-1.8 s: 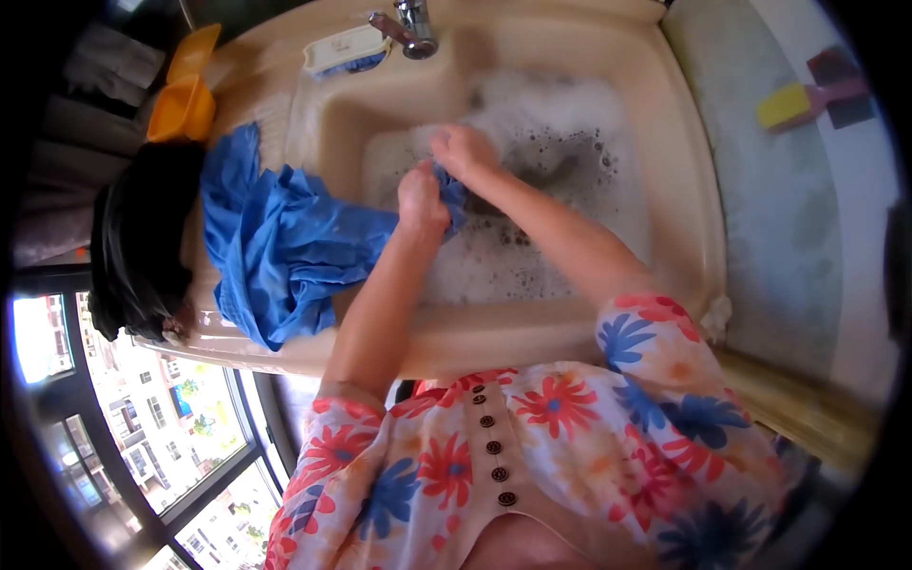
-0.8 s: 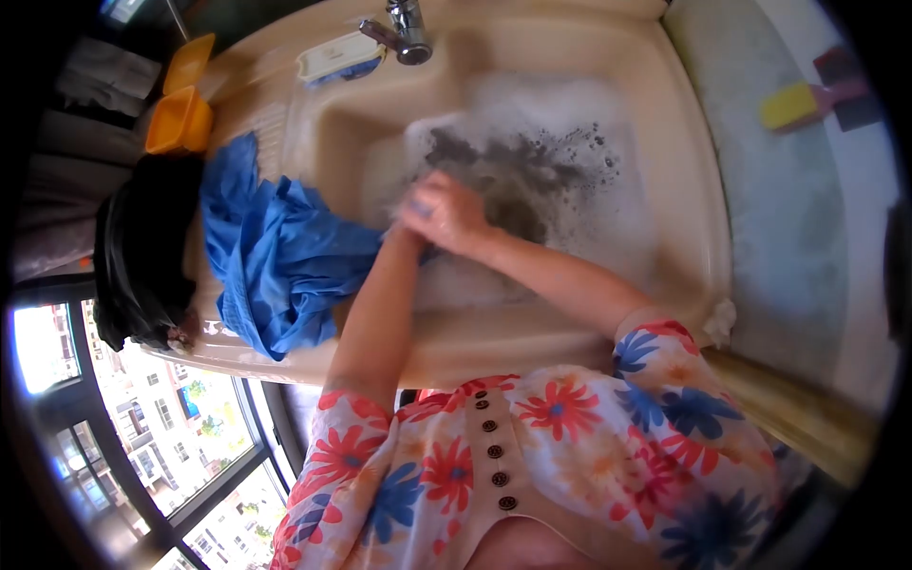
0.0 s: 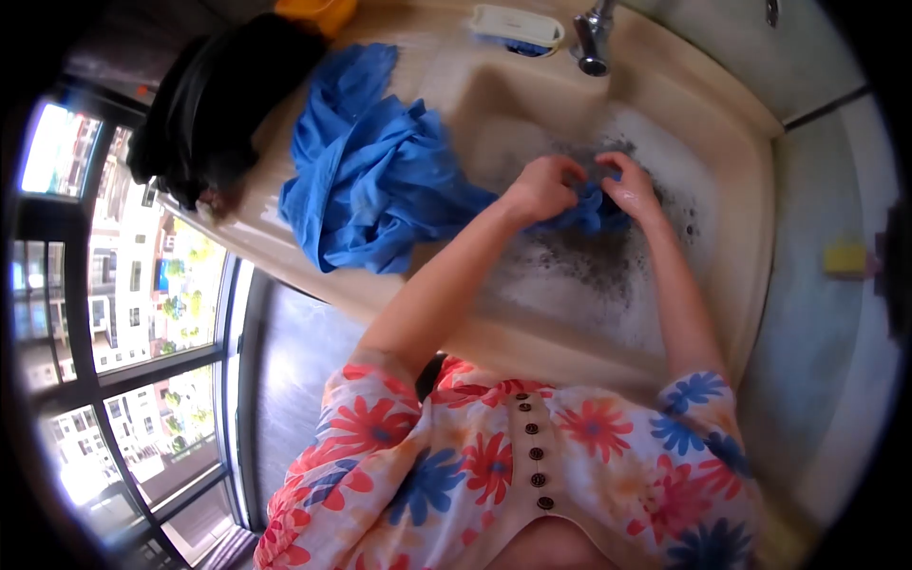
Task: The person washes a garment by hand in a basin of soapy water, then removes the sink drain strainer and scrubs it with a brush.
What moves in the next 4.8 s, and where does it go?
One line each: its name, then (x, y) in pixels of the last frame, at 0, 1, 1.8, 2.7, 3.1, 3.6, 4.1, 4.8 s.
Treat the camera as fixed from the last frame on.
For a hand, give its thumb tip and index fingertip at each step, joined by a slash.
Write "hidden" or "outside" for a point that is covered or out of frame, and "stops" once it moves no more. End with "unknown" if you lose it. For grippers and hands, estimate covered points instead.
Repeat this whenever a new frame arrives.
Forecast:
blue shirt: (392, 178) (405, 173) (407, 180) (582, 220) (549, 234) (531, 236) (525, 221) (499, 218)
left hand: (576, 194)/(577, 182) (496, 166)/(510, 123) (514, 154)/(527, 169) (506, 222)/(530, 204) (592, 230)/(600, 206) (565, 185)/(575, 192) (544, 198)/(555, 178) (554, 184)/(559, 192)
right hand: (597, 179)/(596, 158) (599, 204)/(584, 185) (515, 145)/(521, 159) (708, 229)/(702, 225) (628, 233)/(631, 236) (563, 188)/(569, 193) (581, 249)/(590, 224) (563, 163)/(566, 173)

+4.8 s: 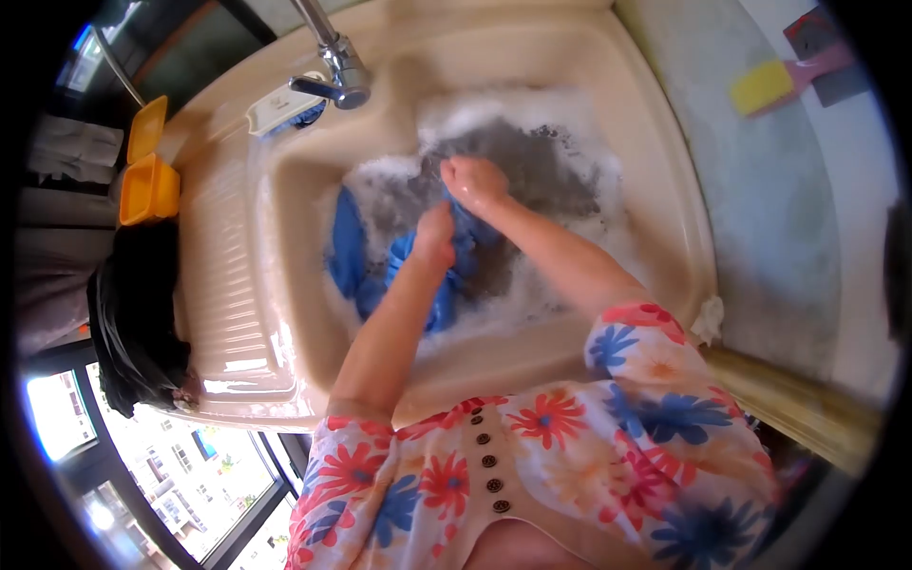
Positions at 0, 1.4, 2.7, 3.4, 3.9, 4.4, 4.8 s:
blue shirt: (413, 264) (447, 268) (445, 268) (438, 252) (437, 261) (433, 286) (432, 253)
left hand: (444, 196)/(455, 200) (430, 194)/(445, 188) (417, 195)/(430, 187) (421, 182)/(435, 187) (419, 184)/(436, 184) (408, 202)/(421, 195) (419, 194)/(421, 190)
right hand: (439, 172)/(449, 178) (412, 198)/(425, 192) (415, 190)/(426, 188) (481, 155)/(498, 156) (441, 203)/(446, 191) (415, 191)/(420, 187) (492, 165)/(505, 154)

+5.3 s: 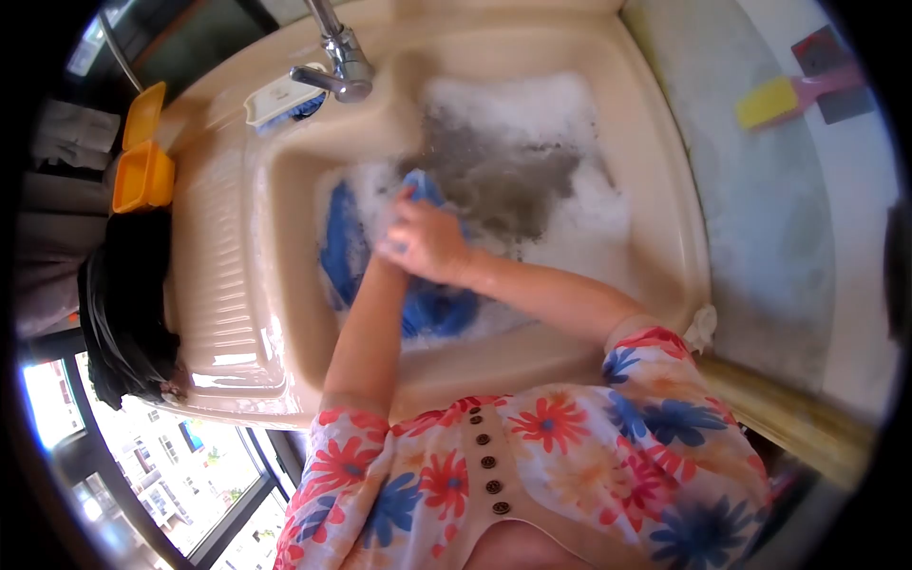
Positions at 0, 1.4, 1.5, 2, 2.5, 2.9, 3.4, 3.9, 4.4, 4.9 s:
blue shirt: (425, 278) (422, 270) (434, 249) (440, 223) (428, 208) (448, 197) (427, 211) (445, 195) (472, 211) (466, 200)
left hand: (411, 195)/(427, 193) (406, 190)/(426, 190) (418, 178)/(435, 179) (413, 233)/(409, 209) (388, 216)/(383, 209) (377, 184)/(375, 184) (405, 179)/(428, 174) (404, 216)/(399, 175) (408, 212)/(404, 198) unknown
right hand: (395, 246)/(399, 232) (408, 211)/(420, 200) (447, 180)/(457, 171) (479, 244)/(478, 235) (369, 247)/(384, 235) (513, 146)/(527, 141) (418, 227)/(428, 201) (500, 169)/(508, 132) (539, 166)/(528, 157) unknown

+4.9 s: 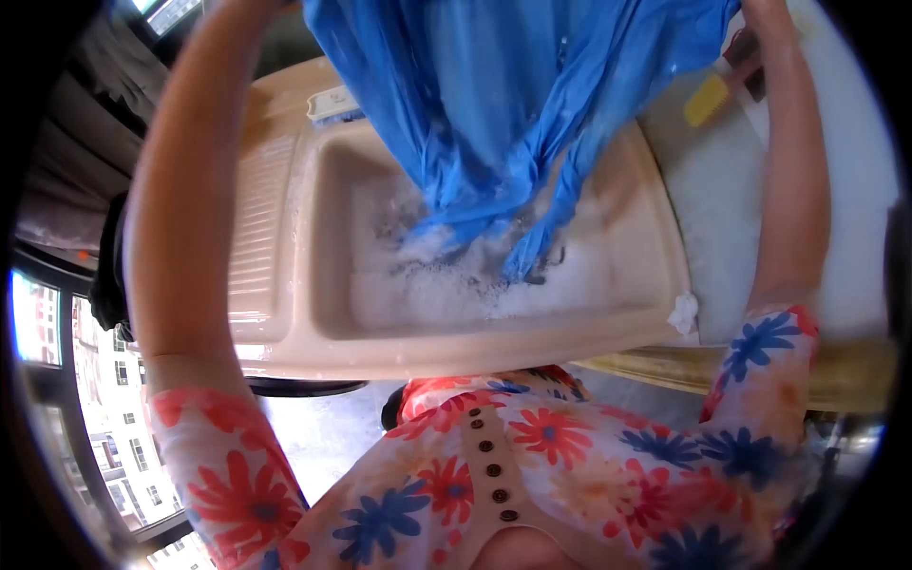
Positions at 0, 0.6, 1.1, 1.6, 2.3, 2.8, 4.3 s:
blue shirt: (469, 202) (466, 200) (499, 87) (482, 166) (467, 233) (456, 272) (455, 195)

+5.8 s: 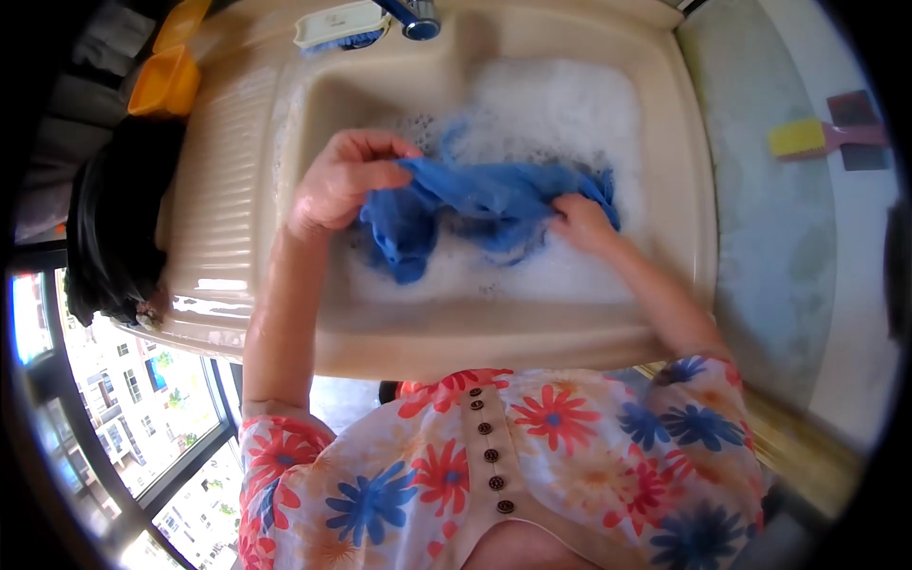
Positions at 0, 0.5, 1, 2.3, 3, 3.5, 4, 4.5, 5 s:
blue shirt: (484, 202) (474, 169) (507, 164) (453, 176) (491, 185) (481, 197) (497, 208) (477, 182) (478, 153)
left hand: (399, 172)/(412, 161) (419, 207)/(421, 190) (385, 163)/(394, 163) (370, 149)/(362, 130) (381, 158)/(392, 166) (440, 204)/(425, 182) (434, 145)/(454, 153) (389, 158)/(386, 145) (297, 105)/(313, 107)
right hand: (552, 226)/(555, 213) (538, 194)/(541, 184) (634, 104)/(623, 102) (521, 161)/(526, 149) (636, 158)/(641, 167) (530, 155)/(541, 135) (424, 178)/(431, 177) (586, 107)/(588, 106) (688, 87)/(679, 85)

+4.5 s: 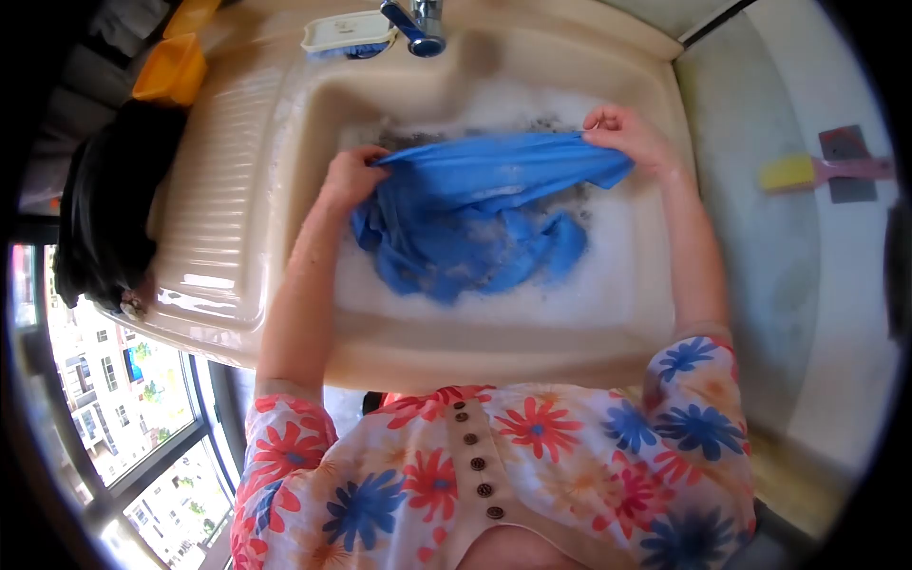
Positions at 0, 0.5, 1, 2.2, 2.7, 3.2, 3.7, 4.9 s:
blue shirt: (473, 202) (478, 175) (519, 198) (454, 208) (489, 189) (469, 213) (446, 224) (473, 201)
white scrub brush with blue bristles: (348, 36) (348, 36) (348, 36) (345, 33) (372, 150) (536, 132) (524, 139) (504, 43)
left hand: (387, 171)/(386, 158) (304, 109)/(319, 113) (365, 213)/(374, 218) (364, 222)/(375, 216) (381, 199)/(387, 196) (362, 218)/(376, 220) (336, 210)/(353, 209) (382, 209)/(397, 213)
right hand: (585, 136)/(587, 135) (686, 123)/(677, 120) (715, 75)/(699, 77) (322, 46)/(309, 24) (372, 173)/(371, 119) (526, 151)/(539, 120) (511, 160)/(525, 127) (505, 58)/(505, 21)

